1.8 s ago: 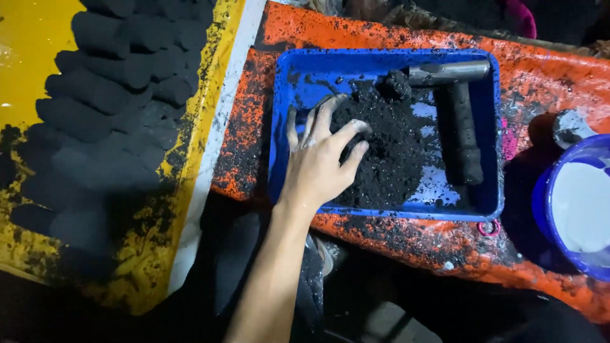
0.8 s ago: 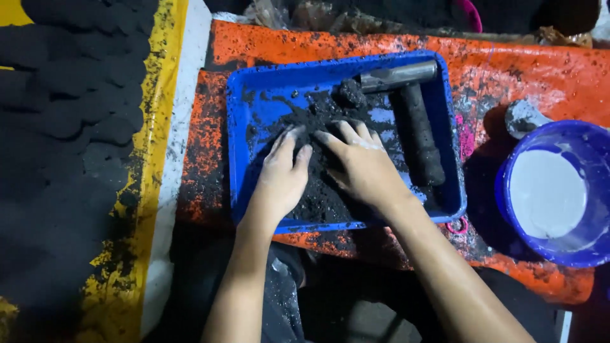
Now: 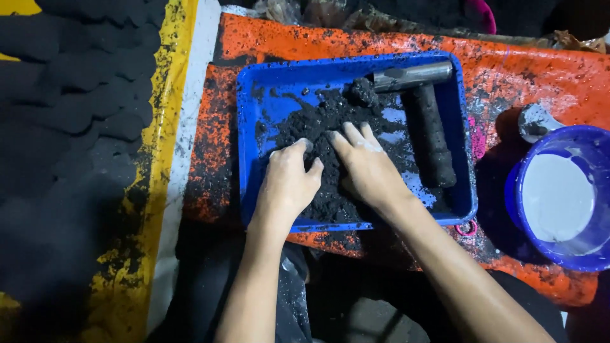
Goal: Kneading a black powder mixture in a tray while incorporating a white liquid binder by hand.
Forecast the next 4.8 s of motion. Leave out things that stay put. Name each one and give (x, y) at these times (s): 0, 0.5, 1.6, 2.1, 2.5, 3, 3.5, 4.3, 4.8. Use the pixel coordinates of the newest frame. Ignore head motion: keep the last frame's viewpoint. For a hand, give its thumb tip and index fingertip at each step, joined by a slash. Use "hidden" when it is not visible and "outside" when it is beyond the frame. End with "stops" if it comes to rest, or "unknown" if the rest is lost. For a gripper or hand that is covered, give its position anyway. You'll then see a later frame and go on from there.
black powder mixture: (329, 157) (338, 158) (333, 156) (330, 157) (328, 158) (320, 150) (330, 151) (367, 158) (365, 159)
left hand: (316, 159)/(311, 146) (302, 143)/(305, 127) (307, 139)/(303, 125) (299, 145)/(296, 129) (296, 152)/(293, 138) (280, 138)/(279, 126) (287, 141)/(293, 124) (352, 185)/(351, 144) (351, 142)/(338, 159)
right hand: (353, 181)/(335, 137) (369, 175)/(347, 131) (354, 187)/(338, 139) (316, 145)/(315, 145) (318, 118)/(324, 113) (317, 183)/(307, 127) (337, 165)/(341, 153) (411, 153)/(410, 137) (404, 147)/(400, 135)

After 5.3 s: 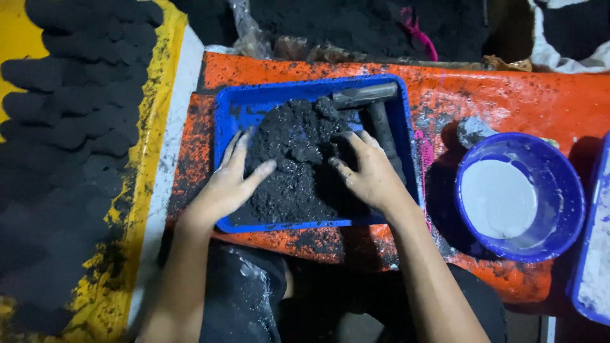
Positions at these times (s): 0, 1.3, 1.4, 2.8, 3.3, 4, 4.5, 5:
black powder mixture: (300, 162) (308, 158) (311, 157) (302, 157) (311, 149) (306, 154) (303, 154) (301, 156)
left hand: (280, 161)/(258, 131) (303, 118)/(296, 138) (307, 120)/(299, 133) (295, 161)/(271, 148) (312, 135)/(289, 124) (285, 104)/(272, 86) (283, 101)/(277, 85) (283, 99)/(283, 92)
right hand: (334, 162)/(337, 138) (322, 161)/(328, 161) (333, 159)/(334, 137) (319, 206)/(342, 150) (315, 197)/(308, 157) (325, 170)/(321, 161) (315, 163)/(318, 139) (310, 170)/(310, 154)

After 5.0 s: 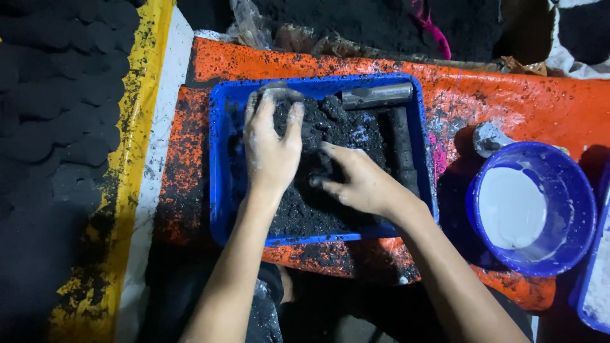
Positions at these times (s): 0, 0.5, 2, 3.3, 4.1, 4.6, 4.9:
left hand: (295, 102)/(296, 93) (302, 126)/(283, 90) (310, 171)/(314, 147) (293, 88)/(275, 96) (309, 119)/(293, 108) (301, 121)/(300, 118) (296, 120)/(297, 117)
right hand: (320, 180)/(319, 162) (339, 169)/(341, 157) (366, 144)/(366, 124) (289, 204)/(294, 144) (334, 143)/(339, 104) (327, 151)/(316, 121) (334, 149)/(331, 142)

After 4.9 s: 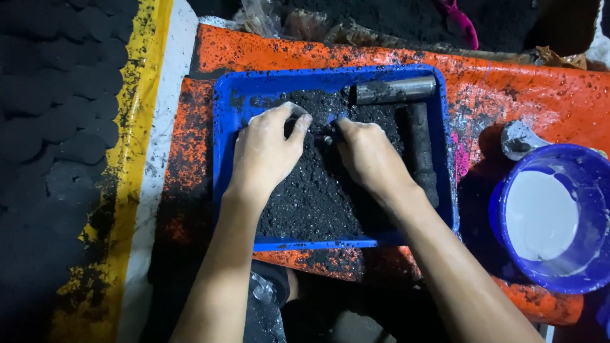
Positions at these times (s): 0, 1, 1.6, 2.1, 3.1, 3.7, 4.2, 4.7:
black powder mixture: (319, 170) (311, 169) (314, 168) (311, 138) (297, 172) (319, 198) (325, 184) (324, 187)
left hand: (303, 120)/(305, 116) (281, 114)/(283, 112) (279, 113)/(278, 111) (290, 120)/(289, 111) (357, 250)/(359, 258) (309, 153)/(289, 125) (296, 134)/(284, 116) (301, 138)/(308, 141)
right hand: (345, 151)/(342, 142) (355, 141)/(364, 128) (297, 198)/(290, 157) (297, 144)/(309, 144) (339, 194)/(340, 160) (319, 224)/(366, 138) (303, 211)/(300, 155) (310, 184)/(316, 186)

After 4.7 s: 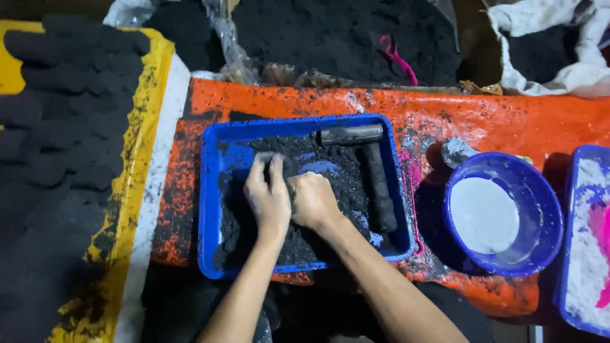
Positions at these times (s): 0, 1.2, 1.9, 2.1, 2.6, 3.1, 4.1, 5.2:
black powder mixture: (300, 198) (301, 204) (313, 203) (327, 208) (333, 207) (332, 203) (316, 201) (303, 199)
left hand: (277, 157)/(283, 160) (305, 153)/(299, 144) (282, 151)/(254, 141) (328, 181)/(312, 158) (325, 176)/(317, 180) (311, 165)/(286, 170) (319, 181)/(317, 165) (300, 172)/(305, 160)
right hand: (289, 199)/(294, 200) (319, 177)/(319, 153) (343, 178)/(347, 145) (346, 172)/(345, 148) (357, 156)/(351, 141) (358, 155)/(347, 145) (356, 181)/(350, 161) (319, 188)/(318, 179)

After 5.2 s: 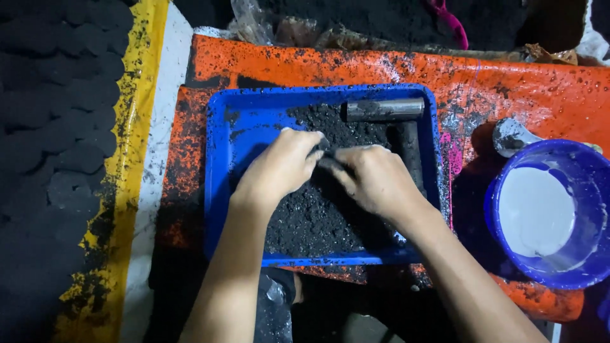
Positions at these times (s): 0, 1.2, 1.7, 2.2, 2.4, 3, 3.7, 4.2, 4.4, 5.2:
black powder mixture: (319, 189) (305, 187) (302, 188) (306, 185) (315, 187) (317, 183) (322, 190) (318, 186) stops
left hand: (317, 157)/(323, 142) (284, 134)/(281, 118) (278, 142)/(275, 126) (309, 159)/(270, 134) (333, 155)/(303, 142) (306, 144)/(304, 138) (313, 144)/(305, 125) (316, 146)/(296, 173) (312, 136)/(296, 143) (306, 143)/(299, 129)
right hand: (339, 177)/(338, 165) (322, 184)/(319, 146) (334, 177)/(341, 181) (322, 240)/(325, 147) (311, 215)/(320, 140) (326, 189)/(326, 147) (341, 170)/(348, 128) (355, 176)/(355, 174) (354, 174)/(354, 147) (346, 182)/(340, 165)

